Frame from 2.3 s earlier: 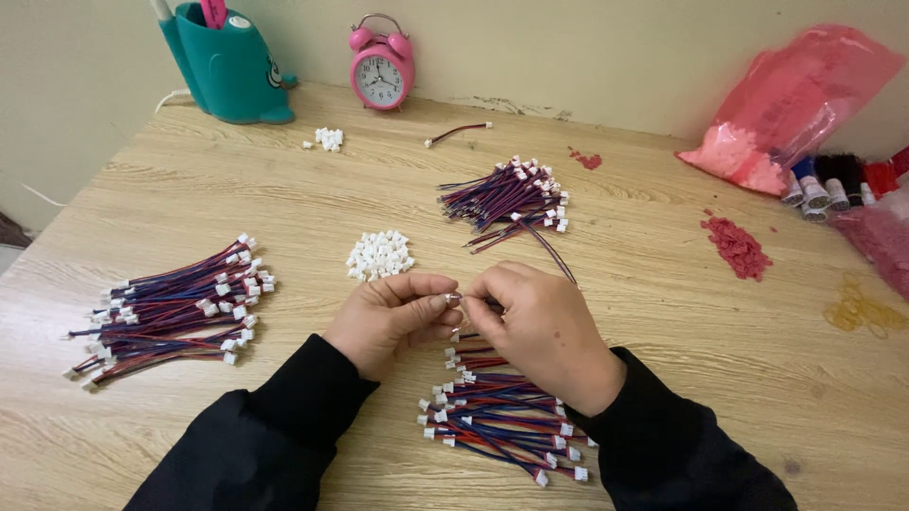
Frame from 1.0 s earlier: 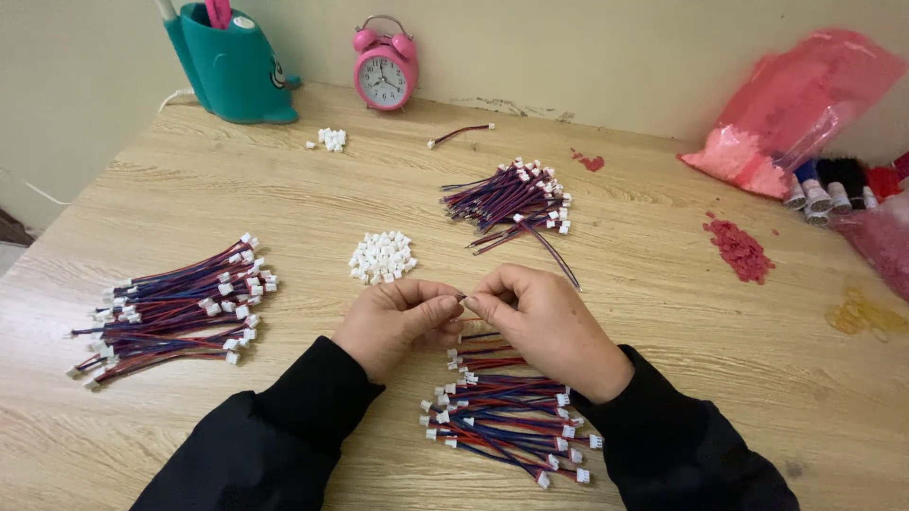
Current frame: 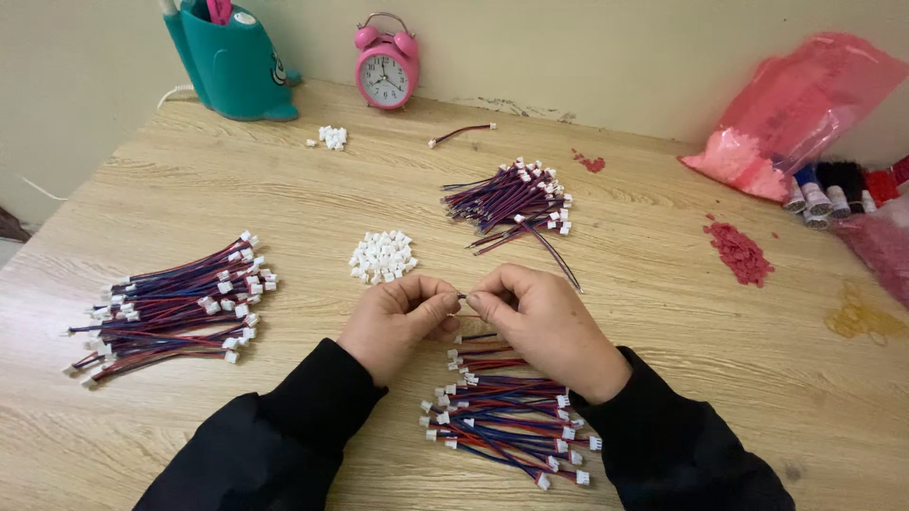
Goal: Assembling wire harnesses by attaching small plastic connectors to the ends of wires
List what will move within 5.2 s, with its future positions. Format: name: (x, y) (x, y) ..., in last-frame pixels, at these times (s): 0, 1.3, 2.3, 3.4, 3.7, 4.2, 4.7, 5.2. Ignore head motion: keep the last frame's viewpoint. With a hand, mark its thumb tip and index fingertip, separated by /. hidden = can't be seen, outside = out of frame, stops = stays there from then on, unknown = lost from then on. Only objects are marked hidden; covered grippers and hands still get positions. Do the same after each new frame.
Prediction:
right hand: (476, 295)/(472, 299) (478, 302)/(477, 305) (480, 300)/(486, 309) stops

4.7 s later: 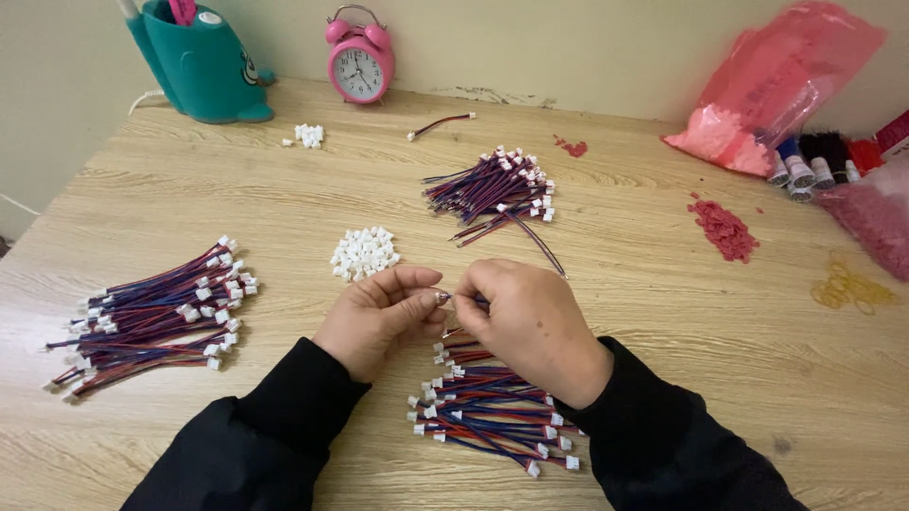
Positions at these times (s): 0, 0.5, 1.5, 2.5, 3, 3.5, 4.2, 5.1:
red and blue wire harness: (453, 297) (449, 296) (454, 302) (449, 304) (444, 294) (445, 293) (435, 286) (438, 285)
small white plastic connector: (439, 297) (437, 292) (440, 304) (444, 303) (438, 292) (441, 292) (421, 279) (425, 283)
left hand: (435, 298)/(438, 280) (431, 294)/(435, 276) (437, 303)/(441, 283) (439, 306)/(438, 284) (435, 293)/(436, 278) (433, 291)/(438, 283) (417, 279)/(425, 272) (420, 281)/(429, 275)
right hand: (461, 294)/(471, 307) (459, 294)/(469, 305) (461, 302)/(470, 312) (456, 307)/(458, 312) (453, 294)/(450, 299) (454, 294)/(452, 301) (443, 298)/(435, 293) (450, 290)/(453, 294)

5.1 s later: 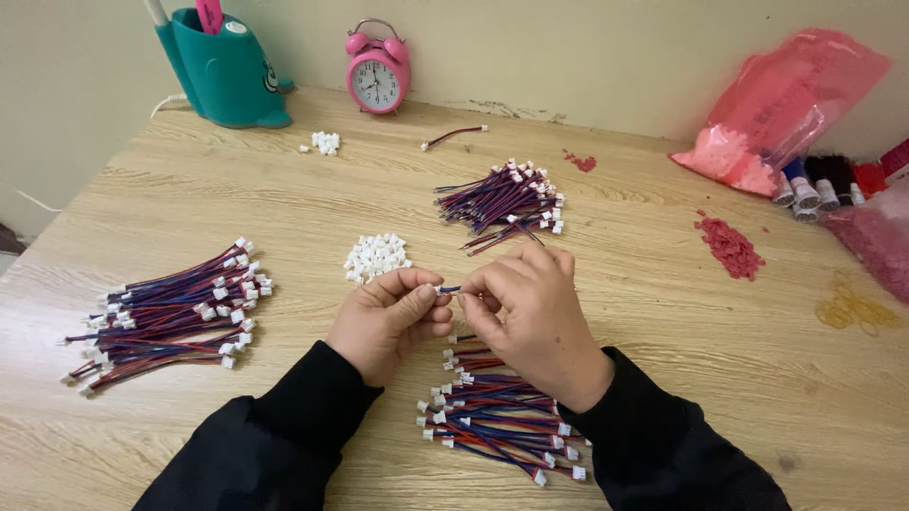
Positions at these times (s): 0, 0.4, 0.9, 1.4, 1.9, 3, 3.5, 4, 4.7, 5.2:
red and blue wire harness: (454, 291) (456, 292) (503, 300) (489, 339) stops
red and blue wire harness: (533, 236) (533, 236) (537, 238) (539, 239) (418, 286) (476, 279) (459, 309) (460, 289) stops
small white plastic connector: (436, 290) (440, 291) (448, 297) (456, 341) stops
left hand: (432, 288)/(440, 282) (436, 291)/(442, 285) (442, 299)/(445, 292) (463, 320)/(466, 314) (423, 267)/(432, 273) (443, 293)/(449, 298) (450, 310)/(456, 314) (452, 293)/(451, 288) (448, 286)/(448, 289) (440, 284)/(444, 288)
right hand: (464, 297)/(467, 301) (464, 293)/(466, 303) (533, 237)/(525, 224) (554, 266)/(560, 276) (451, 314)/(468, 322) (522, 247)/(519, 259) (467, 309)/(465, 294) (481, 290)/(474, 297) (471, 293)/(461, 299) (472, 281)/(466, 299)

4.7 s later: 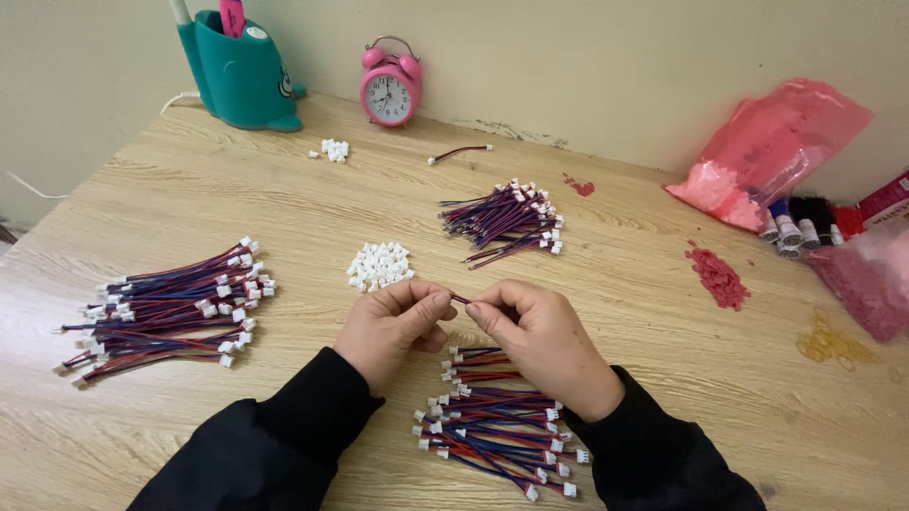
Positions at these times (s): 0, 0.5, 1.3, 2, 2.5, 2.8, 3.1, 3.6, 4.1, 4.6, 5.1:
small white plastic connector: hidden hidden hidden hidden hidden hidden (387, 294) (411, 293) (436, 293) (441, 302) (440, 301)
left hand: (451, 297)/(450, 299) (443, 294)/(445, 298) (441, 293)/(443, 297) (380, 270)/(384, 259) (382, 303)/(390, 297) (375, 298)/(384, 288) (381, 310)/(382, 297) (394, 296)/(388, 292) (432, 291)/(438, 284) (433, 294)/(441, 296) (431, 294)/(443, 294)

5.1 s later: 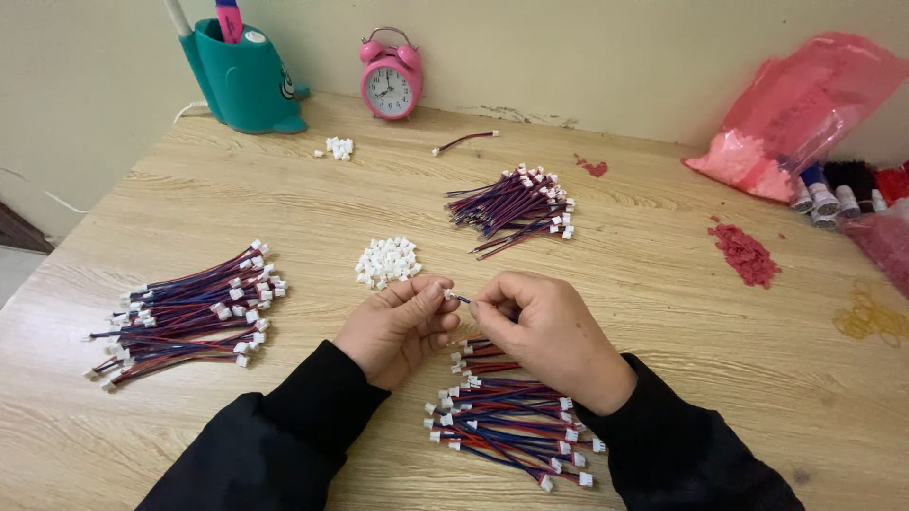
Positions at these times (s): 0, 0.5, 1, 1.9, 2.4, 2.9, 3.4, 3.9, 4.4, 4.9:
small white plastic connector: (447, 294) (450, 297) (454, 294) (463, 300) (454, 296) (452, 299) (455, 299) (458, 303) stops
left hand: (437, 287)/(450, 286) (443, 290)/(449, 289) (449, 294)/(454, 289) (458, 301)/(460, 297) (447, 297)/(451, 287) (444, 297)/(451, 290) (446, 299)/(454, 291) (450, 303)/(457, 295) stops

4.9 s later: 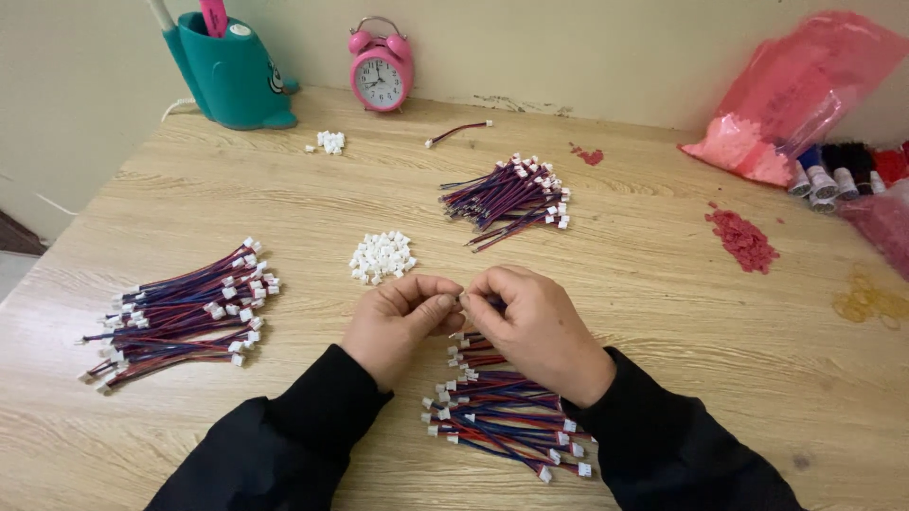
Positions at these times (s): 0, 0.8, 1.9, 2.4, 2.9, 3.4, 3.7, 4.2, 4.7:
red and blue wire harness: (463, 299) (452, 289) (458, 297) (458, 297) (458, 298) (458, 296) (458, 294) (456, 298) (517, 325)
small white plastic connector: (457, 299) (442, 287) (447, 296) (447, 295) (449, 297) (448, 294) (446, 294) (450, 296) (463, 335)
left hand: (451, 299)/(455, 290) (438, 286)/(447, 277) (443, 294)/(451, 287) (444, 294)/(452, 287) (444, 293)/(452, 286) (443, 292)/(451, 285) (442, 290)/(450, 281) (444, 295)/(452, 286) (464, 311)/(471, 314)
right hand: (468, 294)/(470, 303) (453, 301)/(457, 300) (471, 292)/(475, 303) (463, 292)/(472, 300) (468, 288)/(475, 301) (470, 287)/(477, 301) (473, 286)/(478, 303) (462, 294)/(473, 305) (596, 234)/(585, 224)

